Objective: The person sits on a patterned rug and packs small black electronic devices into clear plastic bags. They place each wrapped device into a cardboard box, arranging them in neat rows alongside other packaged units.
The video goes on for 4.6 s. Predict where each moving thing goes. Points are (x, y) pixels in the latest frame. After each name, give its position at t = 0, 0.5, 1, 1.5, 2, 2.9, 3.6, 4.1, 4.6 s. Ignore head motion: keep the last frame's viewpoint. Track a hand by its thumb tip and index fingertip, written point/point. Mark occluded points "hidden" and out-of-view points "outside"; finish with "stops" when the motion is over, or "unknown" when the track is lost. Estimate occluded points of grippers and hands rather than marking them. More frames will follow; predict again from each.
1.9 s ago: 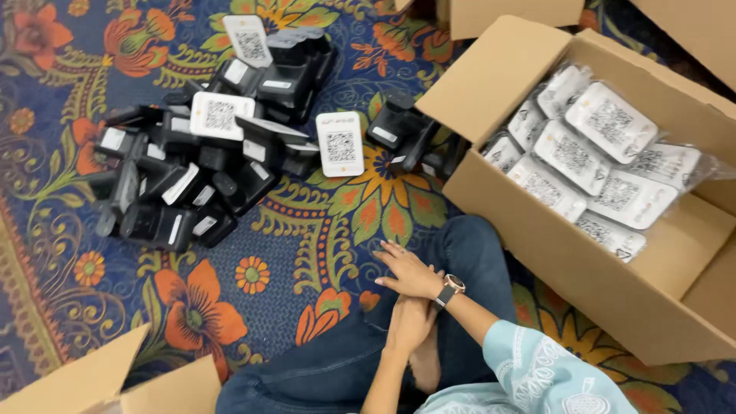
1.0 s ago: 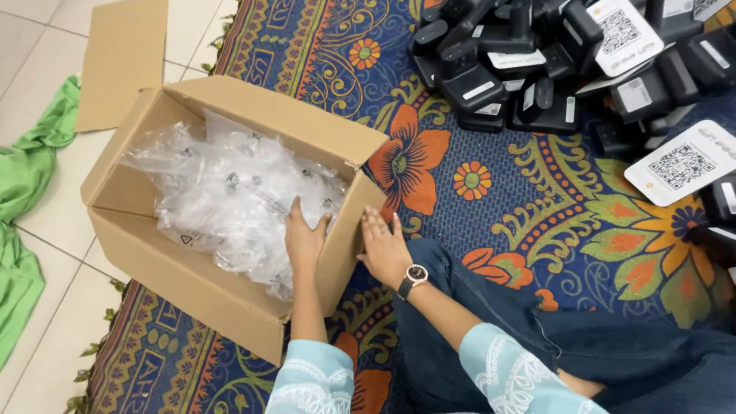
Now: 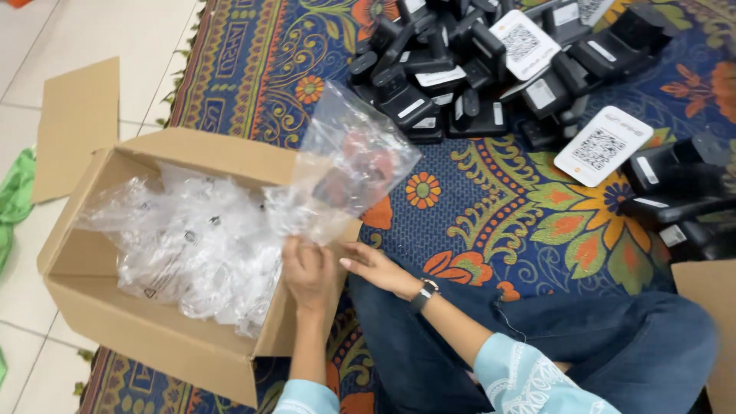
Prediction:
clear plastic bag: (343, 164) (556, 230) (541, 244) (511, 215) (520, 237) (511, 244) (495, 233) (489, 232) (544, 229)
left hand: (318, 243)/(311, 245) (506, 286)/(508, 276) (495, 265)/(482, 259) (458, 247)/(460, 238) (489, 258)/(472, 252) (424, 227)/(425, 234) (429, 225)/(423, 229) (420, 238)/(420, 230) (523, 199)/(514, 176)
right hand: (343, 263)/(341, 243) (539, 248)/(526, 238) (524, 261)/(515, 250) (570, 257)/(568, 246) (538, 258)/(535, 263) (590, 260)/(562, 271) (548, 259)/(541, 257) (568, 256)/(586, 240) (569, 257)/(569, 248)

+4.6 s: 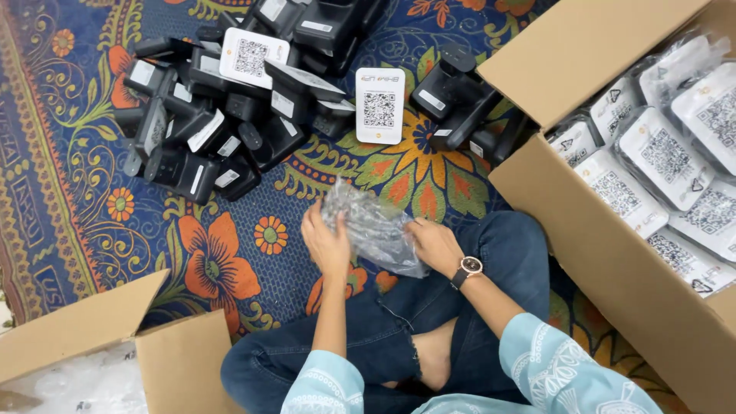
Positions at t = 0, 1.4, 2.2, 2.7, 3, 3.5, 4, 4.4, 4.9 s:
clear plastic bag: (374, 230) (369, 214) (379, 211) (391, 195) (361, 177) (350, 201) (361, 205) (355, 203) (373, 214)
black device with white QR face: (465, 124) (363, 289) (374, 276) (358, 244) (328, 244) (380, 271) (362, 255) (338, 258) (324, 247)
left hand: (341, 216)/(319, 203) (306, 272)/(320, 274) (299, 276)/(327, 262) (351, 277)/(362, 270) (319, 281)/(325, 266) (352, 287)/(366, 280) (341, 285)/(354, 275) (320, 287)/(344, 267) (320, 273)/(333, 260)
right hand: (410, 240)/(405, 231) (403, 234)/(396, 236) (387, 261)/(375, 265) (387, 239)/(374, 240) (394, 216)/(405, 200) (364, 222)/(358, 209) (366, 220)/(366, 210) (352, 225)/(360, 221) (332, 254)/(321, 232)

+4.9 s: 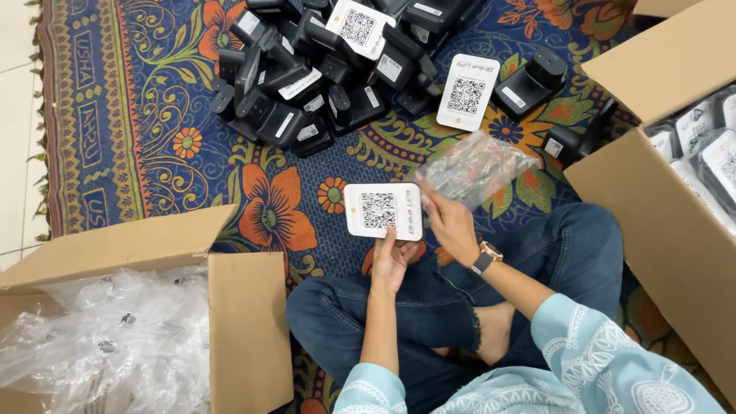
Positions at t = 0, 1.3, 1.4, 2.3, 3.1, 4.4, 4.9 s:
clear plastic bag: (474, 168) (437, 175) (440, 174) (478, 171) (426, 185) (431, 204) (439, 222)
black device with white QR face: (383, 212) (388, 214) (390, 215) (434, 219) (417, 211) (430, 207) (439, 225)
left hand: (388, 228)/(400, 220) (399, 231)/(398, 231) (400, 231)/(398, 231) (406, 232)/(417, 230) (424, 249)/(423, 245) (406, 235)/(407, 237) (389, 219)/(394, 226)
right hand: (422, 201)/(416, 178) (432, 222)/(427, 248) (427, 223)/(431, 249) (454, 225)/(452, 207) (429, 235)/(423, 232) (451, 228)/(452, 250) (487, 190)/(497, 222)

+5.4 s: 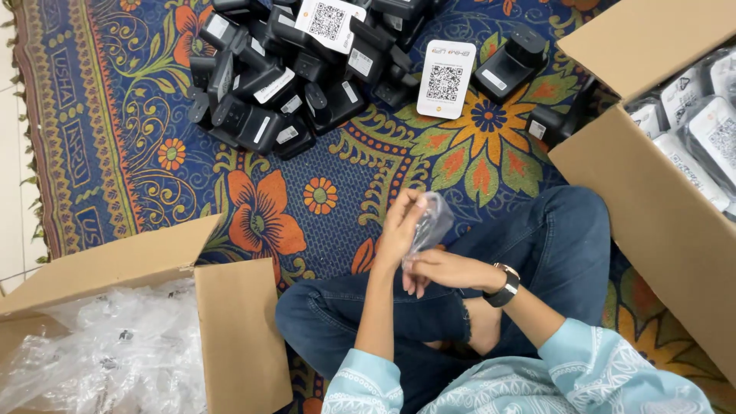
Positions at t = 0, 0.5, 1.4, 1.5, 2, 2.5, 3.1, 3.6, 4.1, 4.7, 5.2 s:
clear plastic bag: (427, 228) (420, 242) (417, 245) (418, 240) (470, 247) (713, 238) outside outside outside outside outside
black device with white QR face: (427, 230) (420, 245) (418, 246) (418, 241) (469, 249) (710, 239) outside outside outside outside outside
left hand: (420, 199)/(423, 201) (413, 206)/(420, 208) (413, 235)/(402, 238) (407, 233)/(405, 236) (467, 235)/(447, 225) (662, 238)/(643, 212) outside outside outside outside outside
right hand: (408, 261)/(411, 284) (436, 265)/(423, 211) (426, 282)/(416, 245) (428, 279)/(422, 245) (475, 220)/(479, 216) outside outside outside outside outside outside

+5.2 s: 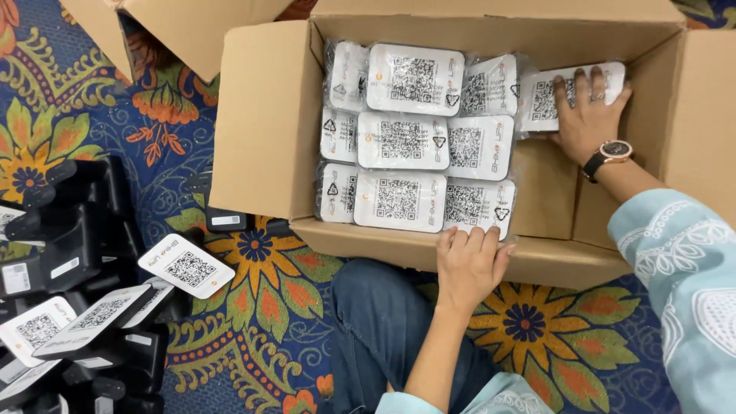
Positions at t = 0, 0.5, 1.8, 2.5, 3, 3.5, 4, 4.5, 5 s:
clear plastic bag: hidden hidden hidden hidden outside outside (278, 403) (268, 391) (278, 387)
black device with white QR face: (186, 266) (186, 266) (186, 266) (186, 266) (186, 266) (186, 266) (186, 266) (182, 298) (213, 275)
left hand: (510, 244)/(496, 229) (516, 255)/(499, 233) outside outside outside outside outside (208, 314)/(158, 341) (231, 290)/(223, 295)
right hand: (547, 133)/(563, 85) (538, 139)/(551, 90) outside outside outside outside (302, 353)/(305, 346) (277, 364)/(284, 357) (278, 366)/(293, 363)

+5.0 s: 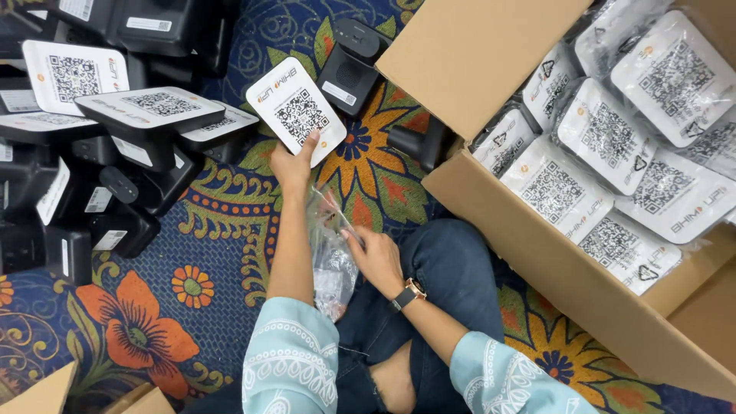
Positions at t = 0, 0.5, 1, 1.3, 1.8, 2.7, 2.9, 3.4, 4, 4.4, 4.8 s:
clear plastic bag: (331, 253) (319, 255) (274, 264) (267, 286) (247, 294) (228, 340) (228, 332) (261, 323) (291, 333) (283, 329) (294, 315)
black device with white QR face: (296, 112) (232, 272) (216, 344) (226, 343) (270, 371) (270, 348) (264, 344) (266, 354) (287, 335) (303, 298) (297, 300)
left hand: (317, 136)/(300, 138) (218, 291)/(220, 286) (197, 375)/(215, 346) (209, 374)/(226, 344) (246, 402)/(260, 356) (241, 372)/(256, 350) (241, 374)/(252, 349) (246, 386)/(250, 356) (244, 375)/(238, 378) (292, 408)/(288, 404) (225, 395)/(247, 375)
right hand: (344, 234)/(354, 240) (347, 248)/(353, 248) (307, 302)/(296, 282) (310, 311)/(303, 300) (268, 314)/(258, 294) (253, 386)/(225, 373) (267, 406)/(235, 391) (280, 354)/(286, 322) (300, 358)/(293, 338) (316, 318)/(311, 308) (313, 321)/(310, 314)

